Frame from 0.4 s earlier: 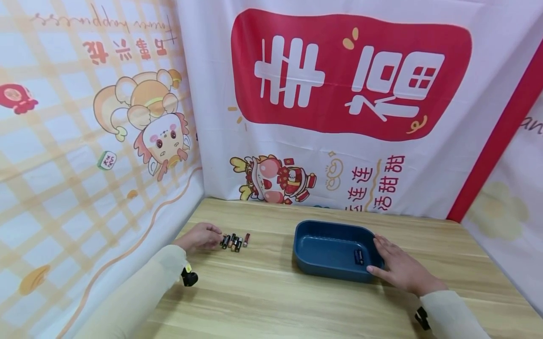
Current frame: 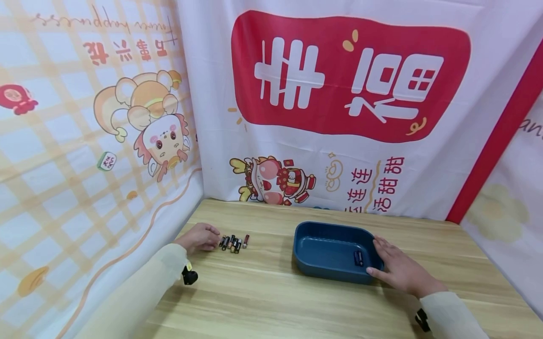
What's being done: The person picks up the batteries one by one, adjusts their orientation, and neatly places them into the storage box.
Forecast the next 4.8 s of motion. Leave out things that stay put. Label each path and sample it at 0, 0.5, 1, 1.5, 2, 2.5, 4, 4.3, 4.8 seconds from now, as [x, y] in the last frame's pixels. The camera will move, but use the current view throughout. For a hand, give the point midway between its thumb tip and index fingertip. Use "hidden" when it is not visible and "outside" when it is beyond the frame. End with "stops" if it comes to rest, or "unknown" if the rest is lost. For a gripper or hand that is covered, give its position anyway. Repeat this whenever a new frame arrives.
black battery: [222, 241] [222, 241] [222, 240] [222, 238] [222, 235] [222, 233] [247, 229] [256, 230] [272, 227]
left hand: [216, 237] [216, 239] [219, 242] [216, 242] [217, 239] [218, 234] [244, 226] [254, 227] [269, 225]

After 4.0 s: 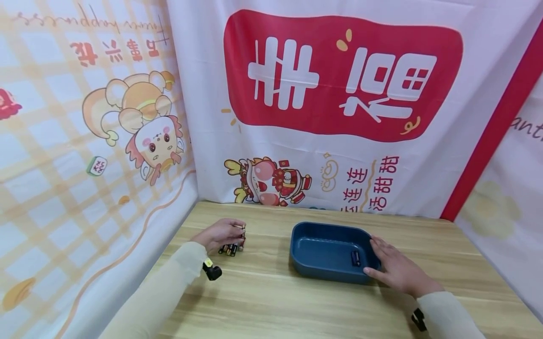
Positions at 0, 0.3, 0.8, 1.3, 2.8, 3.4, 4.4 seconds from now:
black battery: [243, 231] [253, 232] [268, 229] [283, 230] [321, 236] [331, 241] [339, 247]
left hand: [240, 229] [250, 229] [265, 227] [280, 227] [318, 235] [328, 239] [337, 246]

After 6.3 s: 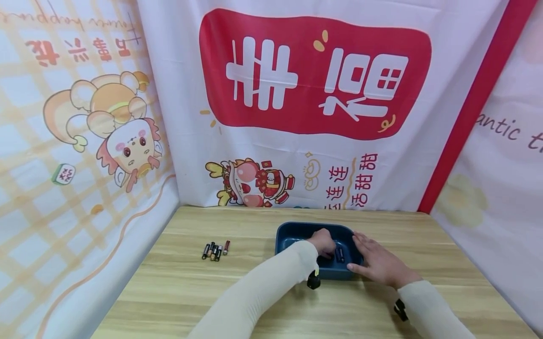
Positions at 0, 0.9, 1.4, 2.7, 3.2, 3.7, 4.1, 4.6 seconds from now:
left hand: [328, 247] [321, 246] [317, 247] [276, 237] [263, 239] [242, 239] [225, 238] [208, 238]

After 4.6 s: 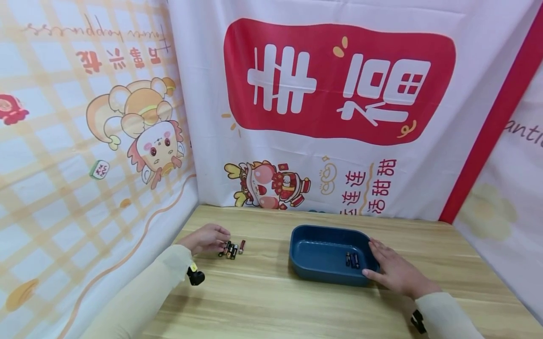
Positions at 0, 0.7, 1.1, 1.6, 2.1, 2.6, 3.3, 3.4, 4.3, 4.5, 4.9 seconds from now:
black battery: [221, 251] [221, 251] [223, 249] [220, 249] [219, 247] [226, 237] [246, 226] [248, 226] [276, 228] [283, 229] [302, 233]
left hand: [226, 236] [218, 242] [221, 245] [218, 248] [216, 245] [221, 233] [242, 224] [245, 223] [273, 224] [281, 225] [299, 230]

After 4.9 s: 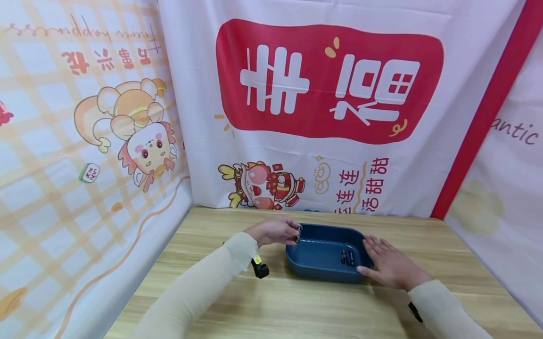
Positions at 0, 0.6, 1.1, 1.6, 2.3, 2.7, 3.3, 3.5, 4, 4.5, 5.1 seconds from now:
black battery: [298, 233] [315, 241] [321, 243] [330, 248] [338, 256] stops
left hand: [295, 230] [313, 238] [319, 240] [328, 246] [335, 255] [336, 254] [336, 254] [336, 254] [328, 249] [315, 241] [294, 239]

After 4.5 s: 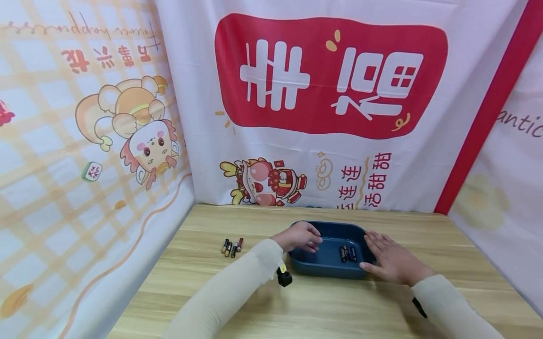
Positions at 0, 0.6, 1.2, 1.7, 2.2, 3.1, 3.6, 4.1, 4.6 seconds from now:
left hand: [317, 238] [296, 236] [274, 235] [255, 234] [239, 239] [219, 243] stops

